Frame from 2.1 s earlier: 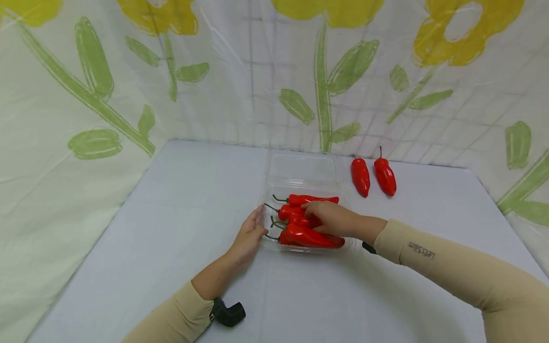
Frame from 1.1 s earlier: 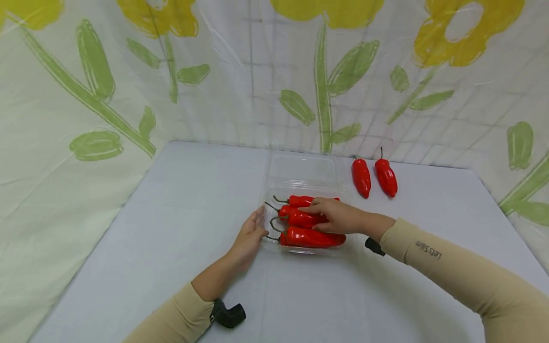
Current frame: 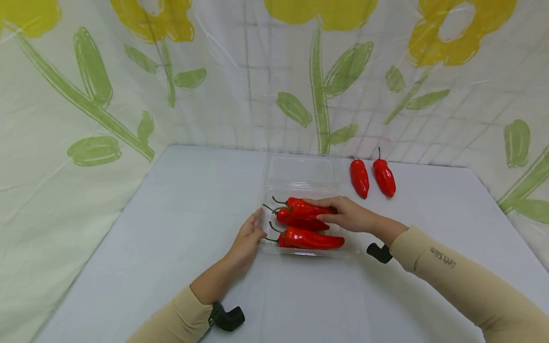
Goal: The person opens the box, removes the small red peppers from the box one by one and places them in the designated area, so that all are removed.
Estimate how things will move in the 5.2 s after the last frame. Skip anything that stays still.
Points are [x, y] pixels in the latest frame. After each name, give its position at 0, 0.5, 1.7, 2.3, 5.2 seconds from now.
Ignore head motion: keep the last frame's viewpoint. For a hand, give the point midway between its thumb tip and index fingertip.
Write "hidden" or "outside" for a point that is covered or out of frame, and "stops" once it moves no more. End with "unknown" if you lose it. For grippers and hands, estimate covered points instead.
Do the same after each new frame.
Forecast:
red pepper: [311, 210] [315, 203] [366, 188] [394, 184] hidden
right hand: [308, 211] [314, 205] [366, 183] [396, 179] unknown

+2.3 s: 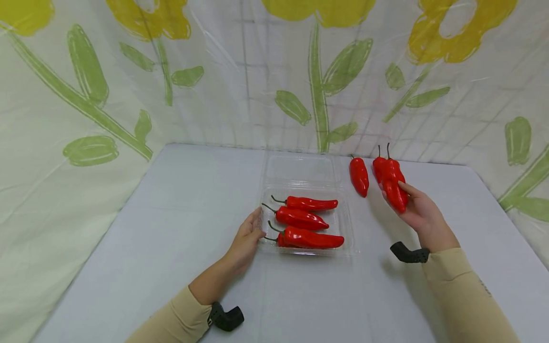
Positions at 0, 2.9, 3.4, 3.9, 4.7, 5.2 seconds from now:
red pepper: [394, 185] hidden [405, 177] stops

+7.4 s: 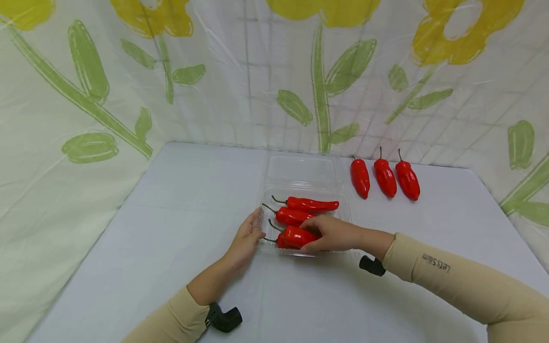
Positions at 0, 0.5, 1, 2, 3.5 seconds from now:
red pepper: [304, 237] [309, 227] [319, 220] [344, 219] [411, 176]
right hand: [296, 243] [299, 232] [306, 215] [336, 209] [408, 163]

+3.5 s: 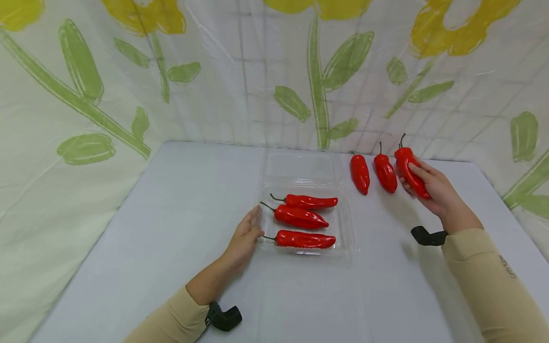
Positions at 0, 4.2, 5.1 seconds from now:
red pepper: [411, 171] [430, 177] [430, 177]
right hand: [408, 158] [437, 163] [373, 181]

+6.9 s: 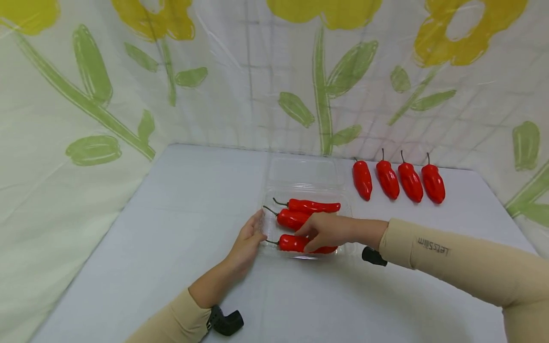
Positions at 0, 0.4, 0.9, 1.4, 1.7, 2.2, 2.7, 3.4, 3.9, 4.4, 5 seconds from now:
red pepper: [301, 245] [301, 245] [301, 245] [301, 245] [303, 245] [305, 239] [321, 230] [354, 217] [372, 213] [375, 222] [374, 225]
right hand: [295, 244] [292, 248] [290, 248] [288, 248] [290, 248] [295, 238] [314, 226] [352, 208] [372, 205] [373, 218] [373, 222]

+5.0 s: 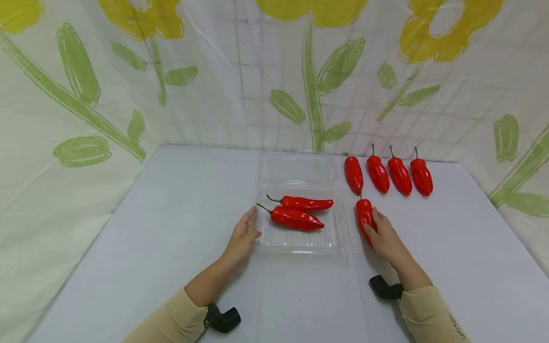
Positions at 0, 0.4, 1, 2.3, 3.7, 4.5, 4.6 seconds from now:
red pepper: [365, 219] [366, 219] [365, 218] [360, 206] stops
red pepper: [296, 219] [296, 219] [296, 219] [296, 219] [285, 226] stops
right hand: [364, 216] [364, 217] [364, 215] [305, 185] [279, 215] [277, 226] [276, 226]

